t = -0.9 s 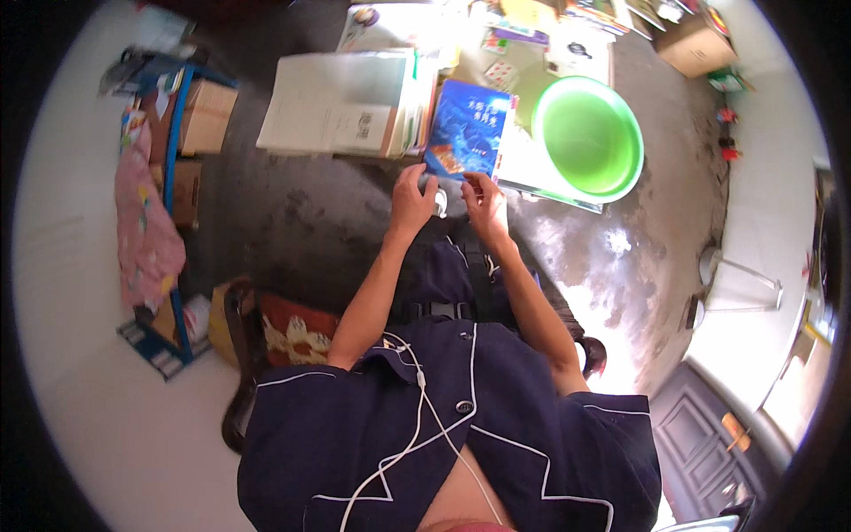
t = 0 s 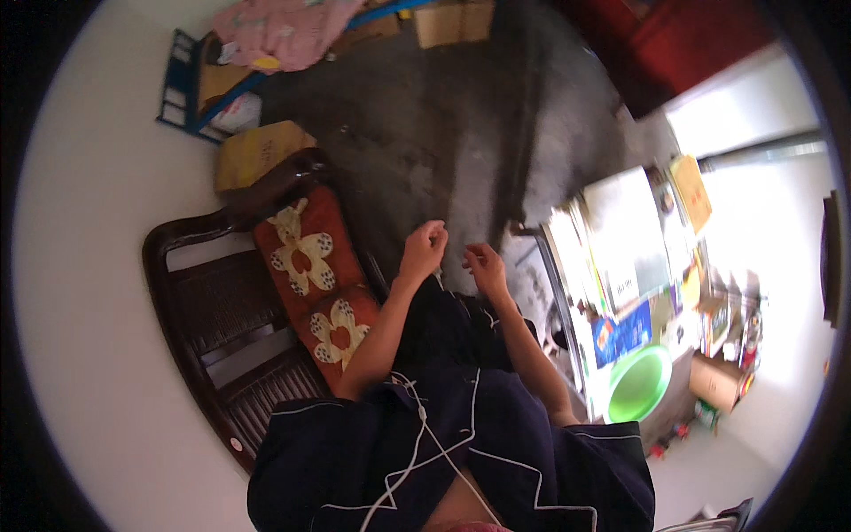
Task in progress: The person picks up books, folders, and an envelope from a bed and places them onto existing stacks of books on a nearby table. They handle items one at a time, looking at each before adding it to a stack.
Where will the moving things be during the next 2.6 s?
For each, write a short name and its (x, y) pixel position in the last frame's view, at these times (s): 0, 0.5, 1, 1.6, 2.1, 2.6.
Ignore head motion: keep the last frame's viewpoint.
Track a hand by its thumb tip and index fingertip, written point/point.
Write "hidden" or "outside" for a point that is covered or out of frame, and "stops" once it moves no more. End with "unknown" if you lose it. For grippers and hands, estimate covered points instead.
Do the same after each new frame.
left hand: (445, 232)/(442, 225) (384, 155)/(384, 157) (365, 102)/(364, 105) (345, 12)/(346, 16) outside outside
right hand: (468, 253)/(467, 248) (423, 168)/(420, 168) (401, 100)/(400, 105) (374, 21)/(373, 25) outside/(410, 1) outside

